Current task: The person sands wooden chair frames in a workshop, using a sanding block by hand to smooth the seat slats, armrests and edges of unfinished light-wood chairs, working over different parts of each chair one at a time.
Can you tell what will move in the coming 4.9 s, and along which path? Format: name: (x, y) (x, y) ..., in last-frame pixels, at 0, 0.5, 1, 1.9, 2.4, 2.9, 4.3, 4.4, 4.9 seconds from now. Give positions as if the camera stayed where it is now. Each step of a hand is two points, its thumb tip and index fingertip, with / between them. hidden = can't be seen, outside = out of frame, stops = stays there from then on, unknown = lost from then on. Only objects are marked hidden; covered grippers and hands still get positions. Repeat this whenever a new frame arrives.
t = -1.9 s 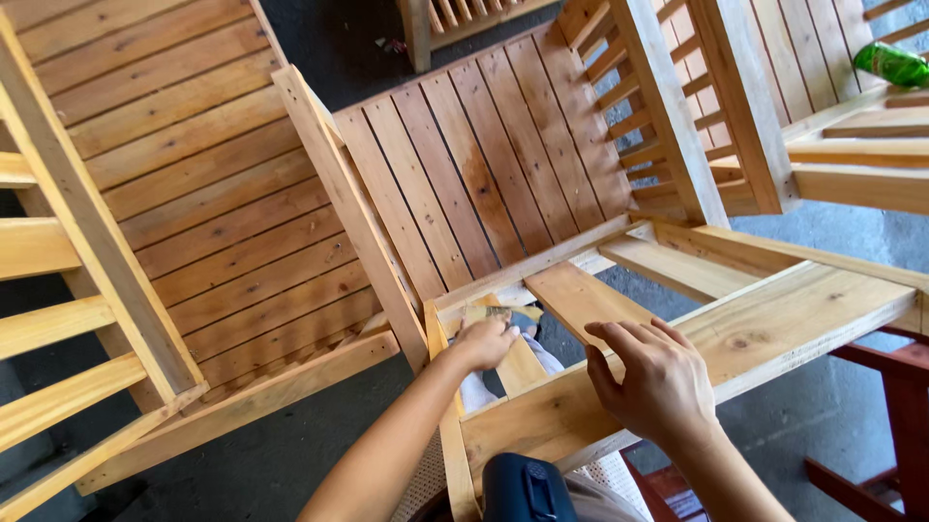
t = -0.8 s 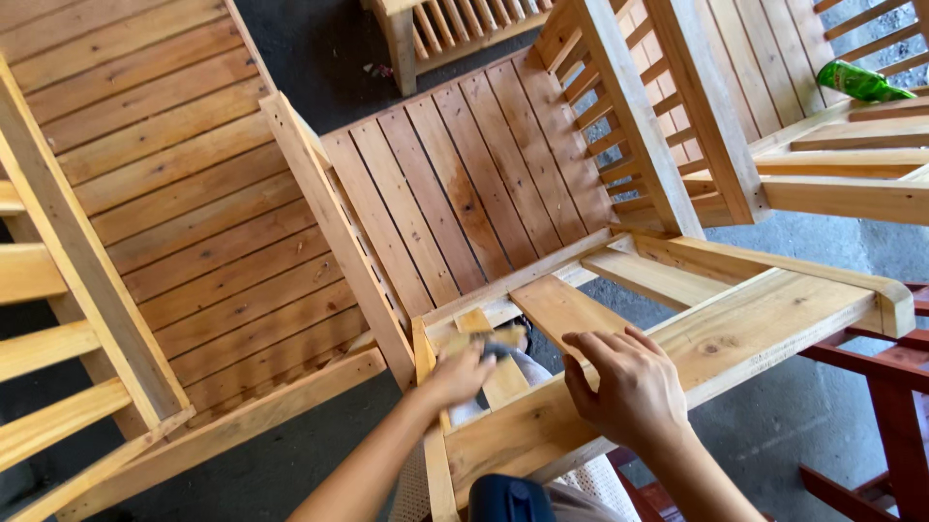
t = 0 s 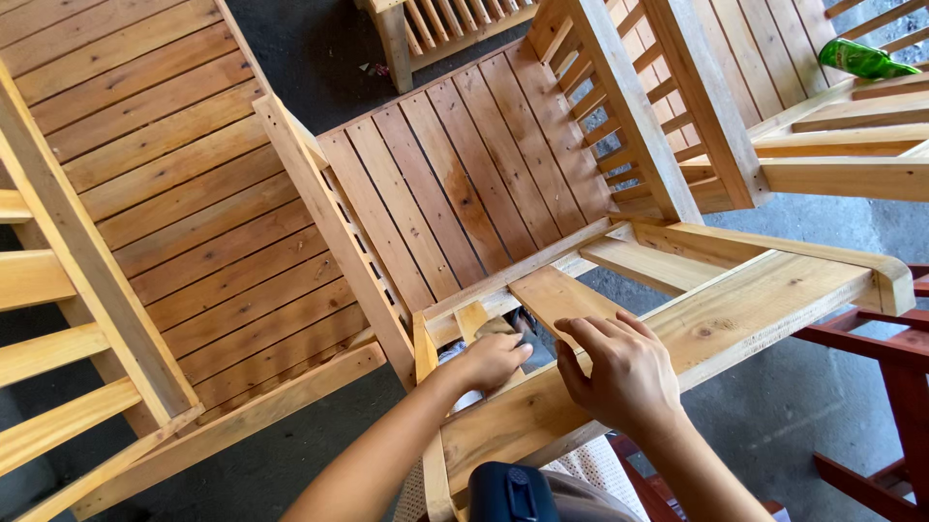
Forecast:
folded tan and dark gray sandpaper sheet: (501, 334) (490, 333) (493, 345) (482, 347) (480, 333) (484, 333) (503, 351) (503, 376) (508, 360)
left hand: (529, 347)/(520, 338) (498, 350)/(490, 362) (499, 352)/(485, 372) (481, 361)/(467, 391) (484, 343)/(468, 366) (485, 348)/(472, 375) (492, 380)/(484, 391) (490, 390)/(481, 401) (496, 380)/(484, 399)

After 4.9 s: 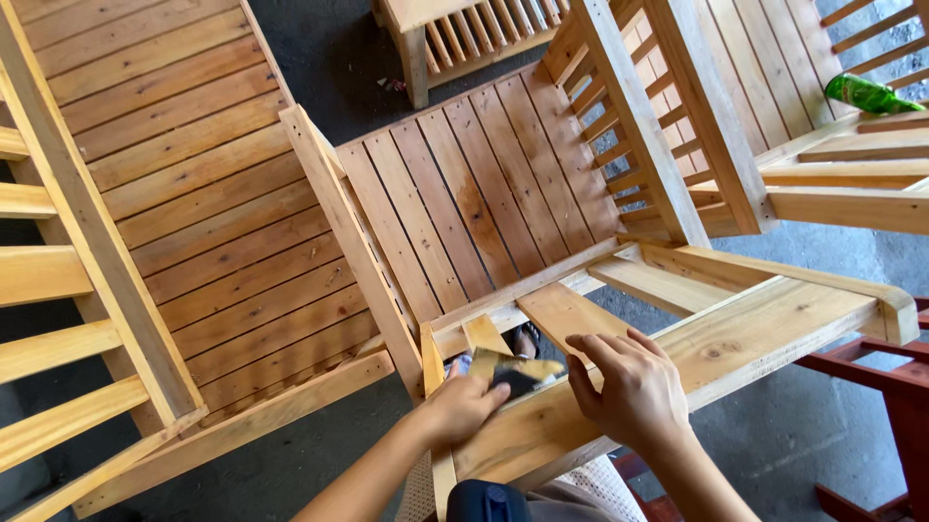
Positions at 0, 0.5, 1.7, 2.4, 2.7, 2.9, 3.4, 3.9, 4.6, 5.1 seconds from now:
folded tan and dark gray sandpaper sheet: (515, 376) (515, 324) (479, 331) (528, 345) (494, 317) (532, 340) (529, 338) (520, 322) (487, 321) (494, 331)
left hand: (504, 395)/(491, 414) (508, 306)/(519, 317) (433, 311)/(412, 318) (441, 293)/(406, 286) (443, 296)/(406, 288) (449, 291)/(408, 277) (438, 296)/(401, 281) (431, 295)/(392, 282) stops
right hand: (573, 358)/(572, 344) (561, 325)/(558, 269) (472, 352)/(460, 338) (520, 383)/(486, 369) (469, 364)/(460, 356) (524, 382)/(494, 375) (511, 377)/(484, 365) (487, 355)/(471, 338) (485, 349)/(472, 347) (484, 345)/(468, 332)

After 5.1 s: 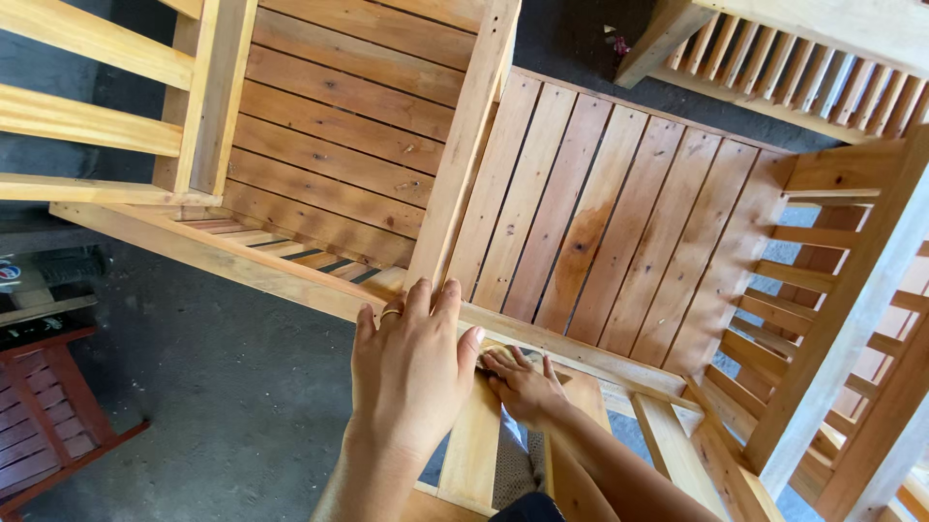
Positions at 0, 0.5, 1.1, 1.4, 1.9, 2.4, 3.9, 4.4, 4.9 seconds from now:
folded tan and dark gray sandpaper sheet: (501, 362) (502, 344) (507, 361) (506, 350) (537, 395) (532, 427) (507, 383) (514, 376) (496, 359)
left hand: (474, 329)/(448, 276) (472, 328)/(453, 274) (466, 322)/(449, 270) (465, 327)/(451, 273) (466, 324)/(449, 268) (469, 326)/(452, 269) (456, 325)/(443, 280) (458, 327)/(450, 282) (459, 331)/(449, 284)
right hand: (481, 368)/(478, 339) (489, 363)/(486, 341) (497, 365)/(493, 344) (501, 360)/(498, 341) (488, 403)/(475, 384) (488, 456)/(472, 411) (491, 399)/(480, 373) (497, 395)/(486, 368) (497, 381)/(492, 357)

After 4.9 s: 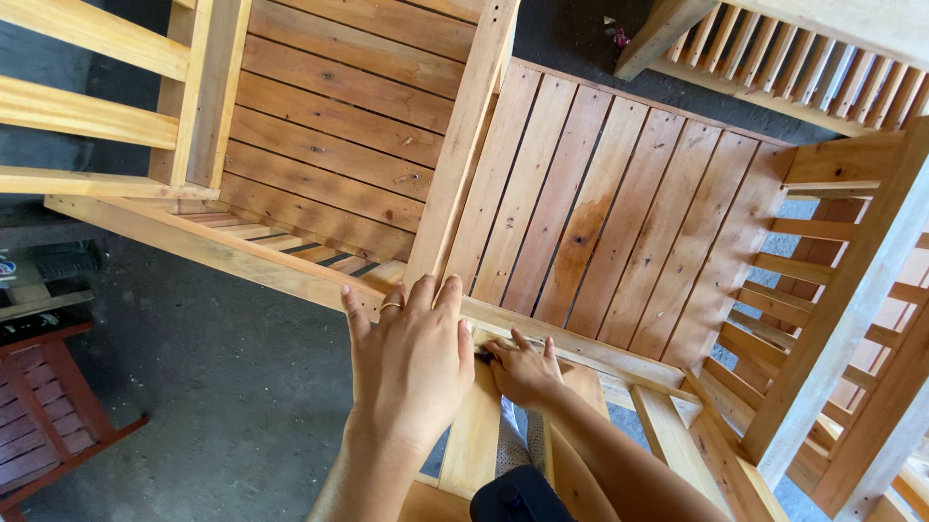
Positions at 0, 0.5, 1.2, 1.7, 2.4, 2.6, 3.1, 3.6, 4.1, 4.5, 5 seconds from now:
folded tan and dark gray sandpaper sheet: (496, 352) (491, 343) (513, 431) (506, 386) (416, 414) (410, 472) (362, 483) (385, 407) (425, 379) (419, 405) (422, 373)
left hand: (461, 324)/(450, 276) (459, 321)/(448, 275) (469, 322)/(460, 278) (473, 334)/(476, 285) (383, 452)/(413, 437) (365, 505)/(405, 482) (301, 500)/(379, 454) (363, 437)/(398, 405) (383, 388)/(447, 377) (376, 393)/(435, 396) (369, 379)/(422, 387)
right hand: (497, 374)/(492, 350) (487, 359)/(483, 337) (469, 472)/(443, 442) (463, 404)/(455, 371) (486, 448)/(509, 420) (478, 474)/(488, 455) (456, 493)/(460, 480) (443, 488)/(447, 474) (431, 479)/(444, 467) (433, 488)/(443, 472) (435, 502)/(442, 482)

